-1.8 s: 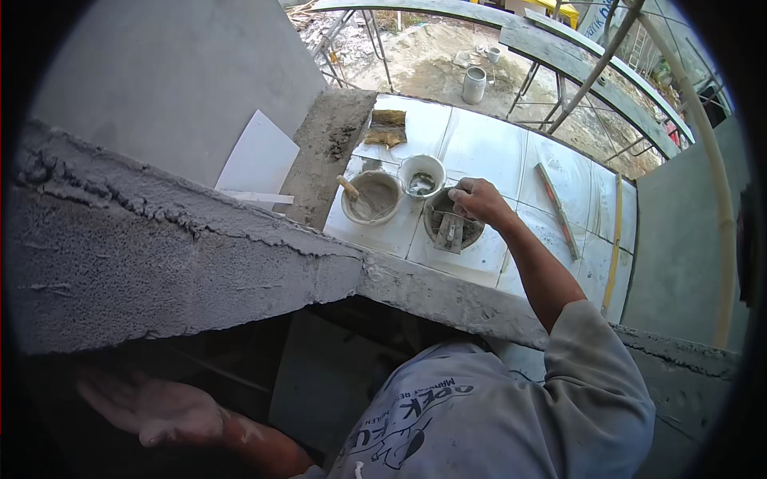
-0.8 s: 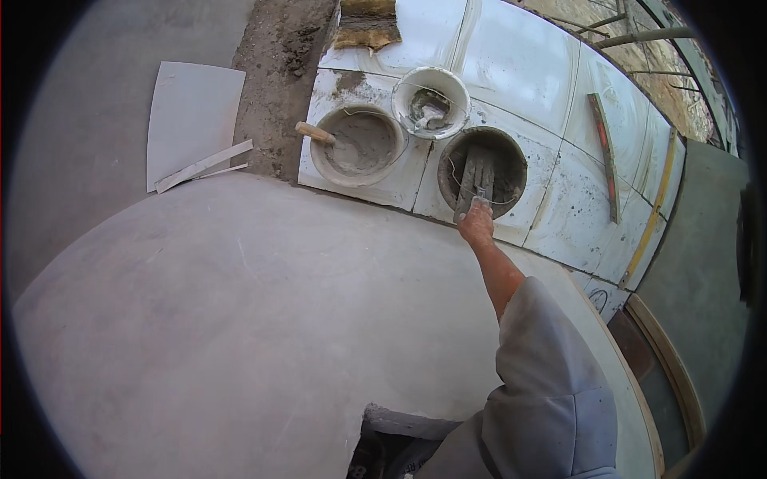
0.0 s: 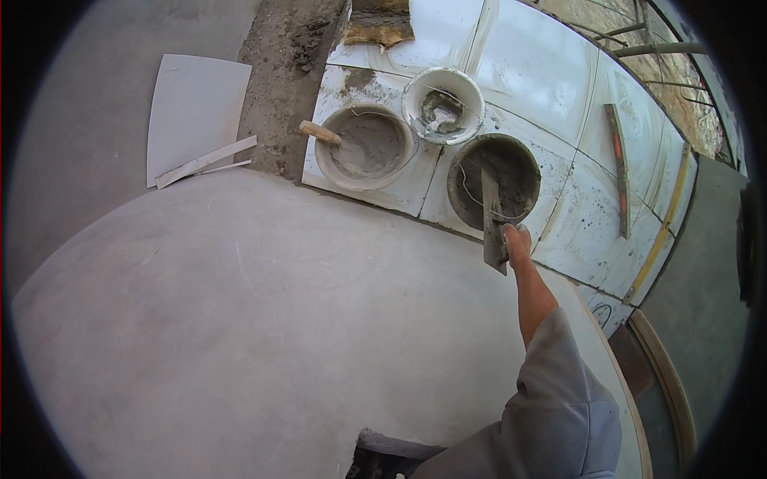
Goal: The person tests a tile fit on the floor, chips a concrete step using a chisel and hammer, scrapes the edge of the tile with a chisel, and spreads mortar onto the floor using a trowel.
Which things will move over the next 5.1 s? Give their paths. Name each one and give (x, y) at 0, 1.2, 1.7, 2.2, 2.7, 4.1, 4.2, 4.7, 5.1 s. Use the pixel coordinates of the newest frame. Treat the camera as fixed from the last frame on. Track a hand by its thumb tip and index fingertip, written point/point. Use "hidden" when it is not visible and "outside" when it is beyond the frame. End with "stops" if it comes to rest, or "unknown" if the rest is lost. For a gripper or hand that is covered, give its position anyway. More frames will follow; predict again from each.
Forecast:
rectangular steel plastering trowel: (494, 223) (446, 118) (400, 106) (357, 141) (547, 372) outside outside (275, 393) (288, 350)
pale mortar bucket with a wooden-handled tool: (364, 147) (364, 147) (364, 147) (372, 172) (442, 328) outside outside (332, 380) (327, 347)
left hand: (234, 454)/(215, 448) (241, 458)/(228, 450) (248, 467)/(237, 457) outside/(239, 478) unknown
right hand: (508, 225)/(509, 230) (428, 161)/(432, 164) (376, 143)/(378, 143) (335, 191)/(339, 189) (389, 428)/(402, 400) outside outside (306, 399)/(308, 397) (314, 362)/(313, 358)

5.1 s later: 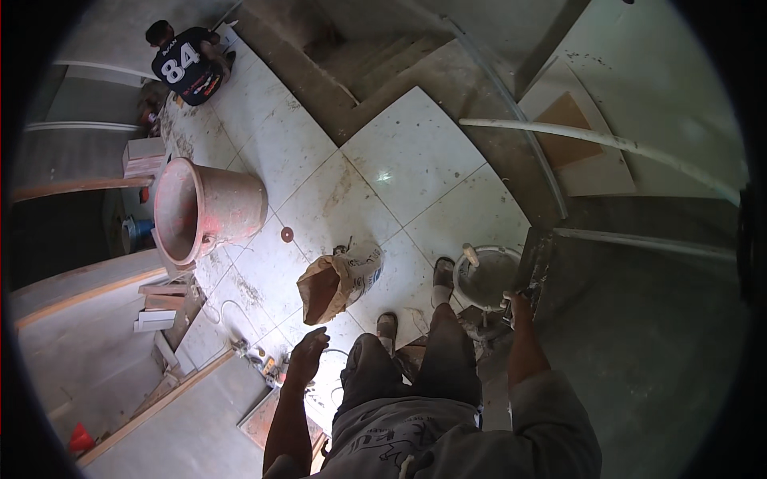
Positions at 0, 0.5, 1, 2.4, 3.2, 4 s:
rectangular steel plastering trowel: (533, 273) (520, 243) (554, 253) outside (271, 27) (280, 130)
pale mortar bucket with a wooden-handled tool: (489, 278) (486, 256) (493, 256) stops
left hand: (318, 340)/(320, 334) (320, 331)/(320, 336) (329, 264)/(331, 271) (456, 104)/(451, 110) (428, 70)/(437, 66) (449, 109)/(458, 106)
right hand: (504, 295)/(507, 293) (504, 277)/(510, 274) (531, 259)/(532, 261) outside (306, 11)/(306, 13) (296, 130)/(298, 131)

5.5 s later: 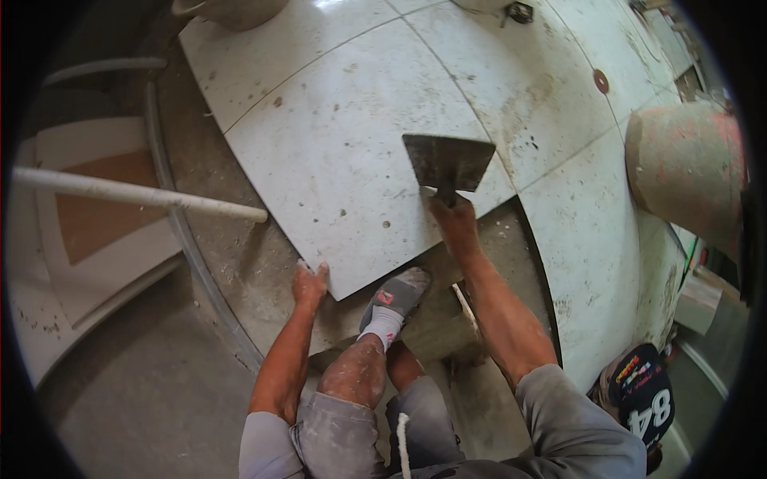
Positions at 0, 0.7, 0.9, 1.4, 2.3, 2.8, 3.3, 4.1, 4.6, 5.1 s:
rectangular steel plastering trowel: (447, 165) (399, 177) (435, 194) (516, 299) stops
left hand: (325, 266)/(310, 268) (345, 288)/(333, 292) (341, 283)/(330, 287) (318, 259)/(308, 263) (327, 263)/(311, 274) (329, 262)/(314, 274) (328, 260)/(312, 274) (329, 263)/(311, 273) (332, 275)/(330, 281) (283, 329)/(283, 328)
right hand: (429, 201)/(430, 201) (384, 209)/(388, 206) (422, 242)/(425, 237) (521, 319)/(537, 309) (431, 234)/(435, 236) (355, 274)/(355, 290) (341, 282)/(342, 290) (361, 288)/(362, 297) (535, 347)/(534, 353) (530, 400)/(523, 406)

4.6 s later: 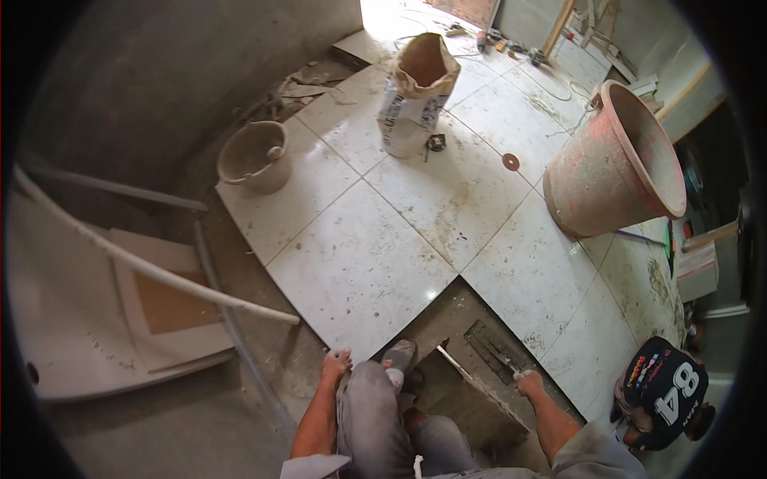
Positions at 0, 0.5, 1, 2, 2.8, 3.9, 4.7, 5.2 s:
long white plastic pipe: (132, 260) (132, 260) (132, 260) (132, 260) (77, 225) (104, 270) stops
left hand: (345, 346)/(345, 353) (317, 375)/(317, 380) (315, 409)/(317, 413) (238, 378)/(225, 379) (202, 360)/(197, 361) (255, 360)/(239, 352) (364, 379)/(356, 362) (328, 359)/(325, 344)
right hand: (512, 375)/(516, 381) (515, 412)/(513, 419) (533, 410)/(532, 412) (347, 330)/(360, 328) (121, 262)/(127, 251) (484, 348)/(488, 352) (510, 435)/(504, 440) (498, 448)/(494, 451)

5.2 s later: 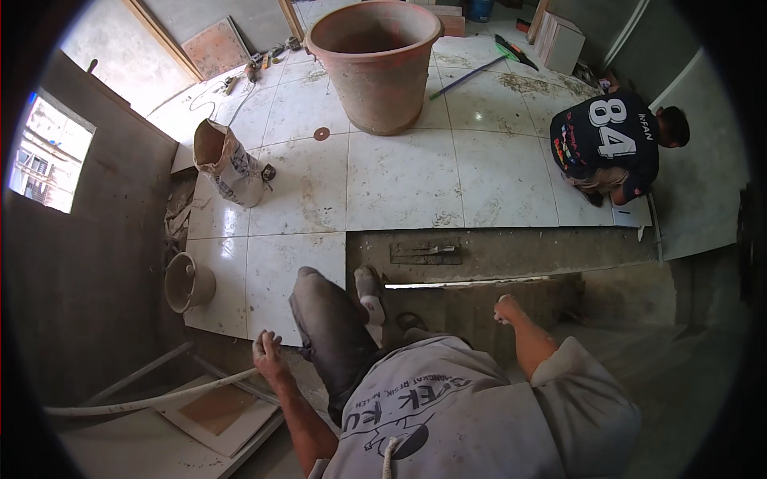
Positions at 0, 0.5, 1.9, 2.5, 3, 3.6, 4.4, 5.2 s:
chisel with orange handle: hidden hidden (512, 46) (512, 46) (512, 46) (513, 46) outside (479, 62)
left hand: (266, 336)/(267, 332) (274, 284)/(280, 287) outside outside (482, 15)/(482, 20) (512, 13)/(511, 18) outside/(486, 0) (491, 56)/(495, 70)
right hand: (493, 310)/(495, 315) (476, 225)/(483, 239) (582, 57)/(586, 64) (586, 56)/(588, 60) (533, 46)/(535, 50) (516, 53)/(519, 56) outside outside/(437, 3)

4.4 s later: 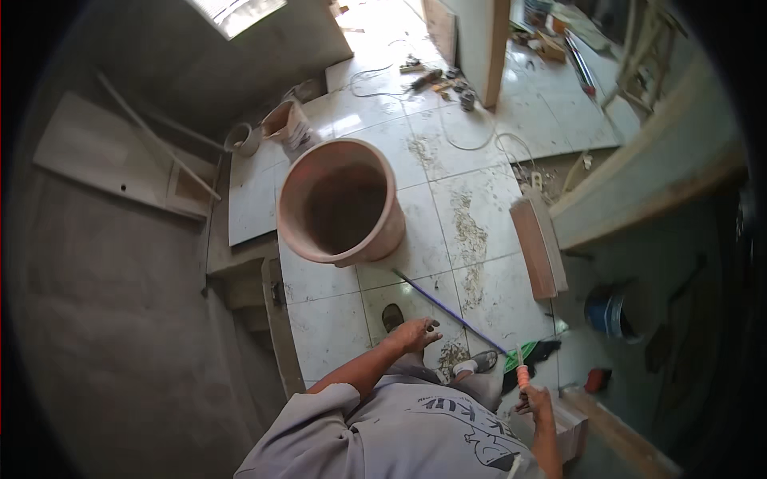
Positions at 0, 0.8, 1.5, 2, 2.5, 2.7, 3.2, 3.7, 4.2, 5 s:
chisel with orange handle: (523, 371) (257, 291) (195, 265) (196, 210) (197, 182) (190, 165) (201, 160) (214, 155) (228, 150) (212, 203)
hammer: hidden hidden hidden hidden (266, 104) (266, 104) (266, 104) (289, 107) (267, 86) (189, 148)
left hand: (439, 335)/(435, 325) (259, 300)/(259, 304) (199, 265)/(204, 276) (201, 213)/(201, 218) (203, 179)/(202, 183) (194, 163)/(194, 166) (235, 165)/(240, 170) (240, 152)/(238, 157) (226, 140)/(225, 146) (204, 203)/(210, 203)
right hand: (528, 389)/(525, 397) (256, 246)/(267, 253) (276, 185)/(282, 188) (274, 110)/(279, 112) (252, 103)/(256, 105) (260, 92)/(264, 93) (265, 102)/(268, 103) (290, 104)/(291, 105) (269, 87)/(271, 85) (192, 145)/(192, 140)

